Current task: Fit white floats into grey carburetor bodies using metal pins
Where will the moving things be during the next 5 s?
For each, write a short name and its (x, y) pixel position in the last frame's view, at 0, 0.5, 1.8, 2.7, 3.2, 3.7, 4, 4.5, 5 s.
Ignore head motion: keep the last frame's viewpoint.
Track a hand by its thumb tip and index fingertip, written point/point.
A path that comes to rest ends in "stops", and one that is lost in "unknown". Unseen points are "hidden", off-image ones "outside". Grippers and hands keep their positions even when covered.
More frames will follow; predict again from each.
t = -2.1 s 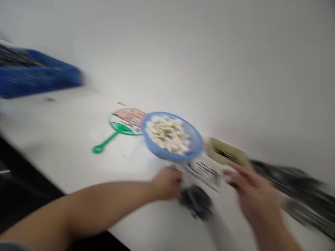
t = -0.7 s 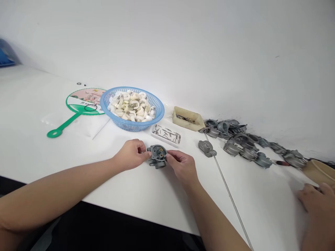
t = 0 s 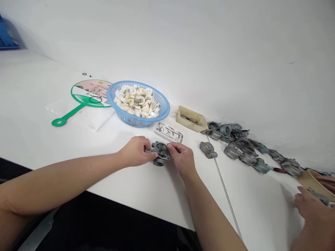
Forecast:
white plastic float: hidden hidden (172, 155) (170, 156) (170, 156) (169, 157) (169, 156) (168, 154) (174, 148)
left hand: (156, 153)/(147, 153) (153, 144)/(145, 147) stops
right hand: (169, 144)/(166, 147) (167, 152)/(168, 155) (174, 157)/(172, 148) (172, 159)/(169, 148) (172, 157)/(169, 148) (173, 156)/(168, 148) (173, 155)/(168, 149) (169, 154)/(168, 151) (176, 148)/(173, 141)

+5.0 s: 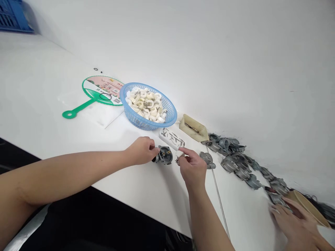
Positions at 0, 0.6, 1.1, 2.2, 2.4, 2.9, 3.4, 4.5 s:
white plastic float: (179, 155) (171, 149) (166, 152) (164, 157) (164, 157) (164, 157) stops
left hand: (158, 149)/(151, 153) (158, 148)/(152, 152) (158, 148)/(151, 152) (157, 148)/(153, 153) (158, 148)/(154, 153) (158, 146)/(155, 153) (157, 146)/(158, 152) (153, 145)/(157, 145)
right hand: (181, 156)/(178, 148) (174, 149)/(167, 141) (169, 158)/(168, 141) (167, 161)/(166, 147) (165, 163)/(166, 148) (163, 160)/(165, 148) stops

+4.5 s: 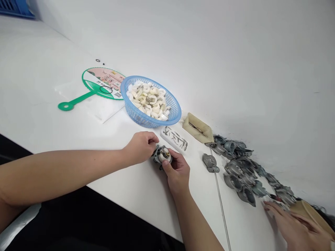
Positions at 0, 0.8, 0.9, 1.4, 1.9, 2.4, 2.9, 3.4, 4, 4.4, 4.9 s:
small metal pin: hidden (158, 151) (160, 154) (159, 154) (160, 156) (160, 156) (160, 157) hidden hidden hidden hidden
left hand: (153, 143)/(157, 144) (156, 148)/(160, 152) (157, 150)/(161, 155) (156, 150)/(159, 155) (155, 153)/(157, 160) (155, 154)/(157, 160) (156, 156)/(160, 161) (160, 160)/(165, 149) (161, 161)/(167, 151) stops

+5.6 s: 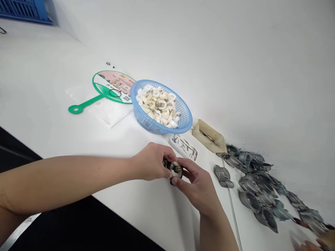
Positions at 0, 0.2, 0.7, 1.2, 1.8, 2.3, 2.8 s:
left hand: (171, 175)/(174, 164) (171, 175)/(172, 163) (169, 173)/(175, 165) (168, 170)/(176, 163) (168, 168)/(176, 161) (169, 169)/(176, 156) (167, 166)/(175, 146)
right hand: (172, 176)/(172, 161) (172, 176)/(172, 161) (171, 177)/(172, 161) (171, 177)/(173, 161) (170, 177)/(173, 161) (171, 178)/(173, 161) (168, 182)/(176, 158)

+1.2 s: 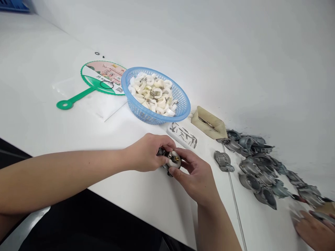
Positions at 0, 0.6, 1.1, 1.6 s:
left hand: (167, 159)/(175, 151) (167, 157)/(176, 150) (169, 158)/(176, 144) (166, 156)/(174, 134)

